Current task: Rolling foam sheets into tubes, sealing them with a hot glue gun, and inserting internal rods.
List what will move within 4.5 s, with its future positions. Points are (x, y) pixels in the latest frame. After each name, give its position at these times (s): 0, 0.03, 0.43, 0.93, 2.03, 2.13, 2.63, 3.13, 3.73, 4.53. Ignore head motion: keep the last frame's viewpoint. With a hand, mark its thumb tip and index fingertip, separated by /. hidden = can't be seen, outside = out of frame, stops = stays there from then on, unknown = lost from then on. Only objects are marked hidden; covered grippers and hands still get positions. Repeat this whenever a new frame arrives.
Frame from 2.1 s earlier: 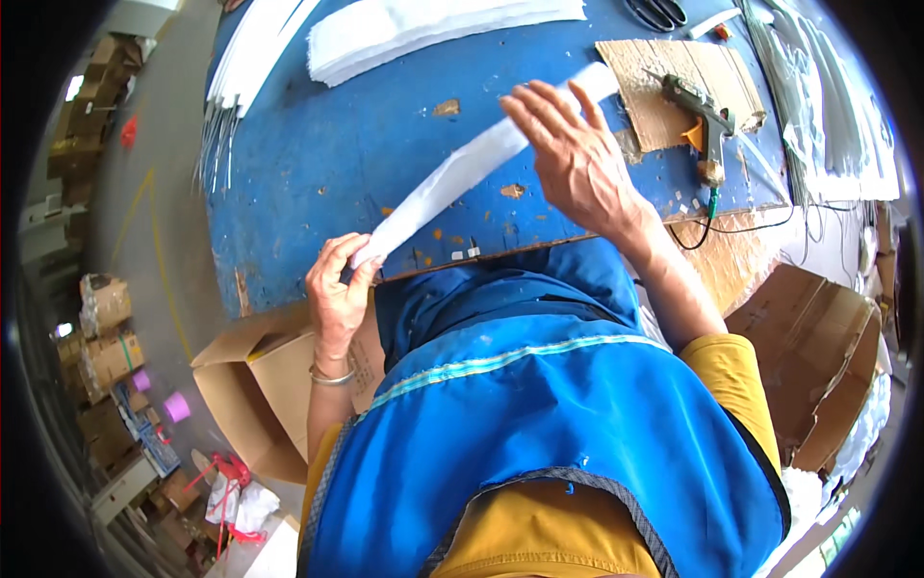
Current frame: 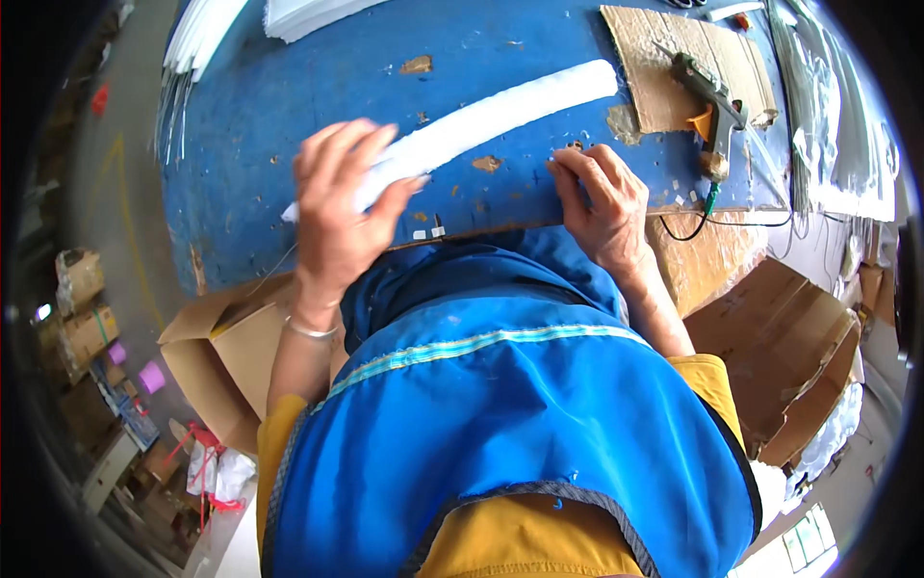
white foam tube with wire rod: (459, 130) (459, 130) (464, 128) (471, 173) (480, 181) (476, 181) (462, 154) (488, 129) (481, 118) (407, 168)
left hand: (396, 178)/(377, 134) (426, 172)/(406, 120) (460, 156)/(455, 112) (476, 201)/(466, 161) (478, 210)/(475, 171) (477, 207)/(472, 168) (449, 183)/(446, 141) (460, 145)/(470, 112) (469, 143)/(470, 104) (493, 247)/(450, 169)
right hand: (559, 165)/(562, 157) (558, 164)/(560, 156) (554, 175)/(553, 173) (535, 205)/(560, 196) (548, 177)/(555, 166) (534, 207)/(537, 204) (522, 231)/(520, 218) (569, 152)/(555, 156) (849, 367)/(846, 356) (604, 176)/(444, 151)

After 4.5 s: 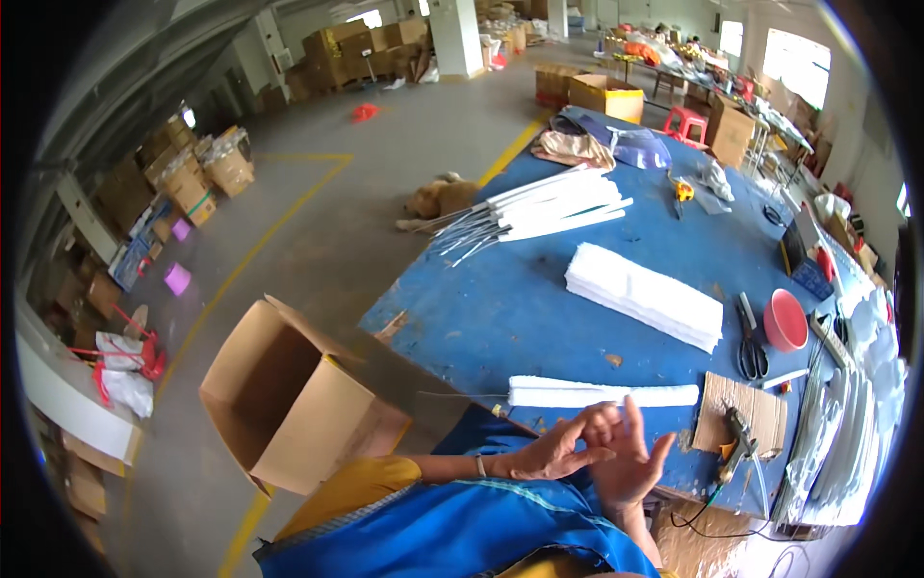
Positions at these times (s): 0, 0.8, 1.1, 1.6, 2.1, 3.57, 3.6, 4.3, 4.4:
left hand: (608, 456)/(618, 410) (540, 428)/(562, 426) (522, 421)/(558, 428) (566, 474)/(549, 472) (496, 460)/(490, 466) (546, 458)/(543, 458) (543, 454)/(537, 455) (495, 413)/(488, 402) (493, 396)/(480, 394)
right hand: (676, 438)/(628, 399) (621, 446)/(562, 385) (648, 453)/(584, 393) (660, 461)/(604, 401) (675, 452)/(625, 400) (640, 474)/(588, 425) (643, 470)/(590, 426) (535, 491)/(528, 497) (537, 491)/(530, 492)

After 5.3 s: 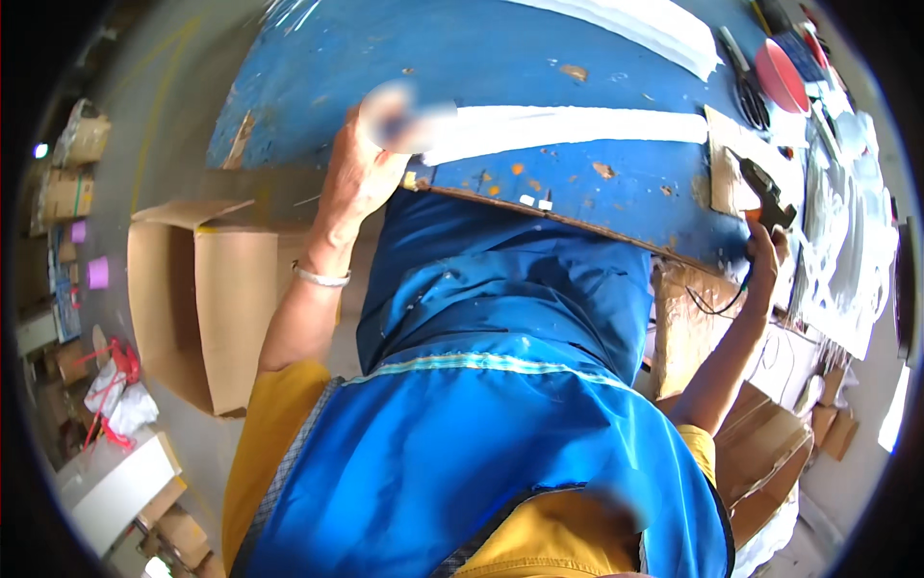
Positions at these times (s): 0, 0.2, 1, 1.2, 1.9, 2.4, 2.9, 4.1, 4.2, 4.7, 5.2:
white foam tube with wire rod: (566, 124) (578, 124) (590, 122) (585, 121) (575, 123) (561, 125) stops
dark green hot glue gun: (765, 194) (780, 204) (729, 271) (726, 269) (697, 264) (557, 218) (484, 181) (477, 172) (478, 172) (495, 171) (516, 166)
left hand: (424, 123)/(416, 109) (471, 113)/(463, 83) (577, 111)/(568, 106) (572, 105)/(563, 101) (526, 87)/(523, 62) (414, 135)/(415, 125) (416, 125)/(419, 126) (425, 123)/(421, 134) stops
right hand: (753, 217)/(761, 226) (750, 226)/(765, 236) (700, 295)/(696, 279) (695, 295)/(690, 279) (684, 297)/(665, 270) (542, 261)/(554, 230) (480, 209)/(504, 195) (471, 199)/(499, 189) (473, 199)/(499, 190) (487, 197)/(514, 191) (505, 195)/(532, 191)

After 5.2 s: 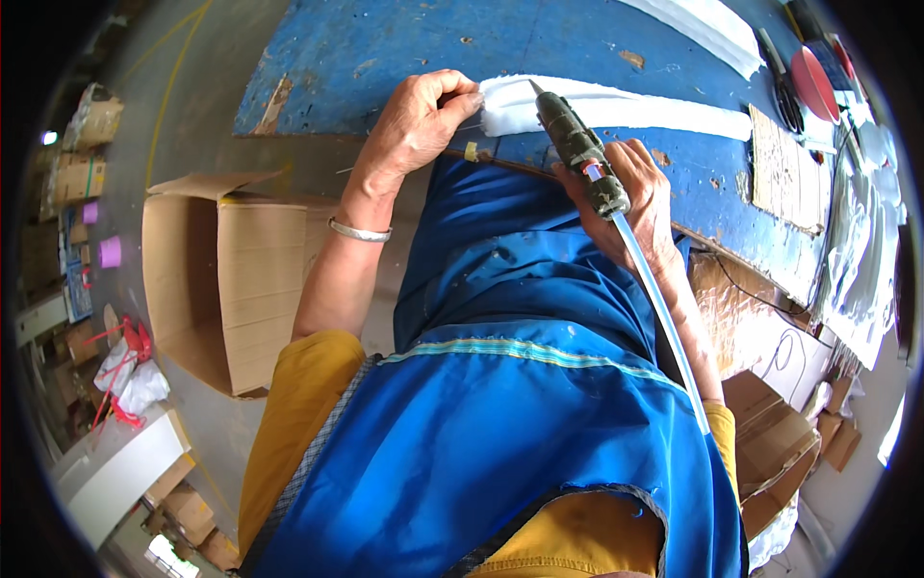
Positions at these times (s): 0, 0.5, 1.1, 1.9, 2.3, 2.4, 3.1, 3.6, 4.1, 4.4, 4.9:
dark green hot glue gun: (577, 146) (596, 147) (612, 148) (627, 150) (632, 152) (633, 153) (644, 155) (650, 158) (657, 158) (661, 160) (668, 163)
right hand: (566, 174)/(594, 172) (588, 173)/(607, 170) (598, 172)/(620, 172) (614, 174)/(631, 167) (620, 176)/(638, 169) (621, 176)/(640, 172) (630, 176)/(653, 183) (635, 176)/(659, 189) (640, 178)/(666, 193) (643, 180)/(669, 196) (650, 180)/(674, 197)

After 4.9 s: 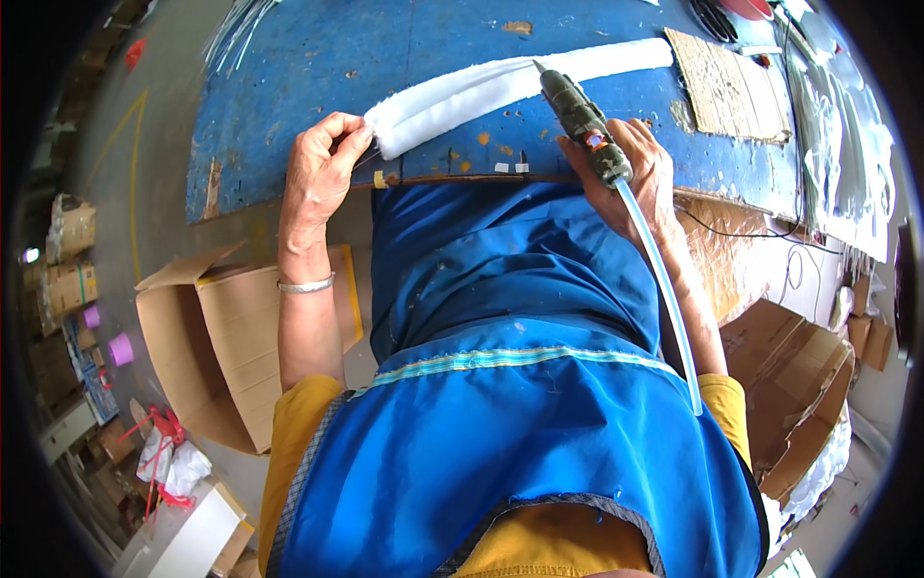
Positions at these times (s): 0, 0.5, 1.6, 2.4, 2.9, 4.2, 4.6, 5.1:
dark green hot glue gun: (583, 120) (592, 120) (593, 122) (600, 122) (607, 121) (613, 116) (699, 116) (757, 107)
right hand: (569, 144)/(602, 153) (576, 146)/(610, 155) (583, 146)/(616, 156) (590, 146)/(622, 156) (594, 145)/(628, 157) (597, 138)/(630, 152) (689, 127)/(659, 123) (765, 117)/(771, 131)

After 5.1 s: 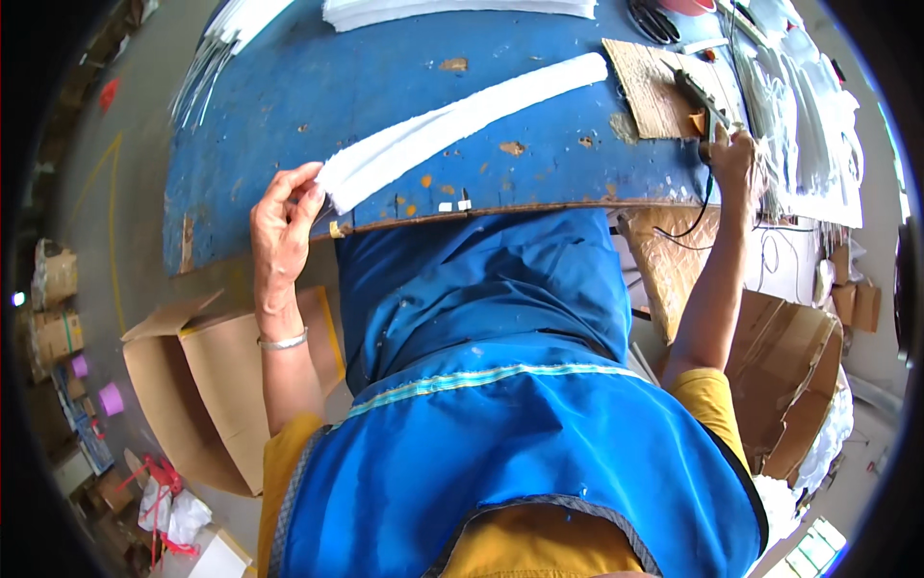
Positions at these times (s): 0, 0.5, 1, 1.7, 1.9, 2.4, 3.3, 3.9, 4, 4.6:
white foam tube with wire rod: (459, 118) (459, 120) (467, 120) (481, 117) (492, 117) (490, 121) (475, 124) stops
left hand: (319, 187)/(320, 171) (324, 190)/(323, 178) (328, 196)/(330, 187) (333, 180)/(333, 174) (339, 180)/(337, 174) (344, 197)/(340, 183) (342, 202)/(339, 188) (342, 210)/(339, 190) stops
right hand: (712, 112)/(720, 126) (600, 62)/(607, 69) (604, 60)/(612, 65) (624, 63)/(633, 69) (631, 63)/(638, 72) (629, 64)/(639, 71) (620, 60)/(631, 65) stops

